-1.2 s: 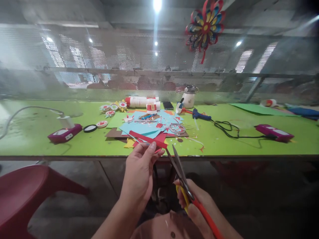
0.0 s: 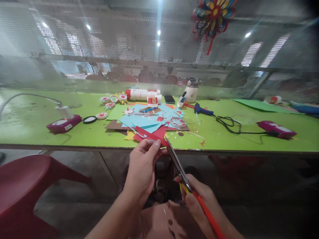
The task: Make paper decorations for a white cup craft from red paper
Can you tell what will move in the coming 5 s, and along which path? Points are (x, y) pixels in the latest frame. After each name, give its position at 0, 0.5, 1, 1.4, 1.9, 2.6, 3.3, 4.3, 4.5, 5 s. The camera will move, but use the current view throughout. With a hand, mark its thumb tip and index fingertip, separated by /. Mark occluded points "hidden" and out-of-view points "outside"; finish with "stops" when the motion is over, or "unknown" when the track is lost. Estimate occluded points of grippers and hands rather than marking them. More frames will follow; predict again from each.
red paper strip: (151, 136) (151, 136) (151, 137) (151, 137) (151, 137) (153, 138) (153, 139) (152, 144) stops
left hand: (163, 141)/(158, 145) (164, 141)/(159, 145) (163, 142)/(159, 146) (163, 143)/(159, 146) (163, 142)/(159, 147) (163, 143)/(160, 147) (164, 145)/(160, 148) (161, 147)/(159, 149) stops
right hand: (184, 193)/(175, 186) (184, 194)/(176, 188) (184, 194)/(176, 189) (183, 193)/(176, 188) (184, 193)/(176, 188) (183, 194)/(176, 189) (185, 195)/(177, 191) (188, 190)/(176, 194) (188, 189)/(177, 195) (189, 190)/(178, 196)

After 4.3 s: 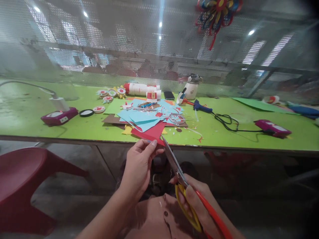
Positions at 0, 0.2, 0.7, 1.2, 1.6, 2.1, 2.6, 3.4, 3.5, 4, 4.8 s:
left hand: (158, 141)/(156, 143) (158, 141)/(156, 143) (159, 141)/(157, 143) (157, 141)/(154, 144) (157, 140)/(153, 144) (160, 143)/(156, 148) (162, 143)/(158, 149) (161, 144)/(156, 149) (161, 144)/(156, 149) (160, 145)/(156, 150) (155, 142)/(153, 147)
right hand: (183, 183)/(172, 187) (184, 183)/(173, 188) (184, 184)/(173, 189) (183, 186)/(171, 190) (183, 187)/(171, 192) (184, 187)/(168, 186) (182, 185)/(169, 185) (183, 186)/(168, 187) (183, 186)/(168, 187) (182, 187)/(168, 188) (180, 188)/(168, 194)

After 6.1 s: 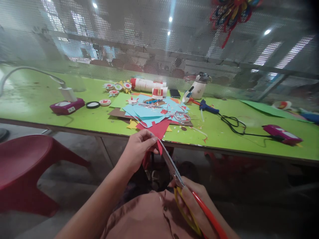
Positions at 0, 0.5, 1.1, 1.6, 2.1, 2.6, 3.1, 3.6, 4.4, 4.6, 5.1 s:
red paper strip: (159, 139) (159, 139) (159, 140) (158, 141) (158, 141) (158, 142) (155, 143) (154, 143) (156, 142) (158, 147) (159, 149)
left hand: (160, 138)/(155, 141) (159, 142)/(158, 142) (163, 148)/(159, 140) (163, 148)/(159, 140) (163, 147)/(159, 139) (159, 141)/(158, 139) (157, 139)/(153, 144) (157, 140)/(153, 144) (158, 140)/(154, 145) (158, 140)/(154, 144) (160, 142)/(155, 146)
right hand: (179, 184)/(170, 192) (177, 184)/(172, 193) (177, 186)/(170, 192) (176, 186)/(170, 191) (176, 186)/(170, 192) (175, 186)/(171, 193) (175, 191)/(171, 196) stops

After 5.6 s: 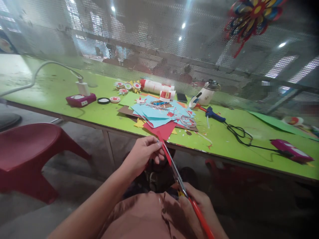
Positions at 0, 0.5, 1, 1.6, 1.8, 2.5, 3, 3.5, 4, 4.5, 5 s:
red paper strip: (165, 151) (166, 152) (167, 153) (168, 154) (169, 154) (169, 156) (168, 157) (168, 158) stops
left hand: (165, 143)/(161, 148) (168, 144)/(163, 149) (168, 144)/(163, 149) (168, 146)/(165, 151) (168, 147)/(164, 153) (168, 149)/(165, 155) (168, 151)/(165, 157) (166, 146)/(163, 153) stops

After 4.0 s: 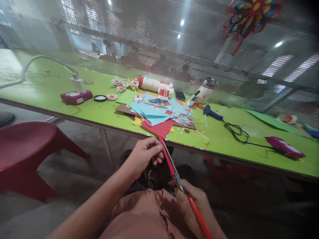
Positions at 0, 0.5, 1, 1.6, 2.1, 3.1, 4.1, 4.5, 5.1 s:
red paper strip: (167, 157) (167, 158) (167, 158) (166, 158) (165, 159) (166, 162) (166, 163) stops

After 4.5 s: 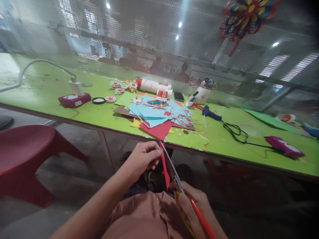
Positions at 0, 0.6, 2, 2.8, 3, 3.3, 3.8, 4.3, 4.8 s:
scissors with orange and yellow handles: (180, 187) (180, 188) (226, 132) stops
red paper strip: (165, 166) (164, 167) (168, 138) (175, 142) stops
left hand: (166, 150)/(159, 159) (165, 150)/(159, 159) (165, 125)/(162, 130) (168, 129)/(167, 132) (167, 130)/(166, 133) (167, 130)/(165, 133) (168, 132)/(165, 134) stops
right hand: (178, 191)/(168, 192) (176, 192)/(168, 193) (200, 138)/(199, 135) (184, 153)/(185, 154) (184, 154)/(184, 154) (183, 153)/(184, 153) (188, 155)/(186, 155) (186, 156)/(183, 155) (185, 153)/(186, 151)

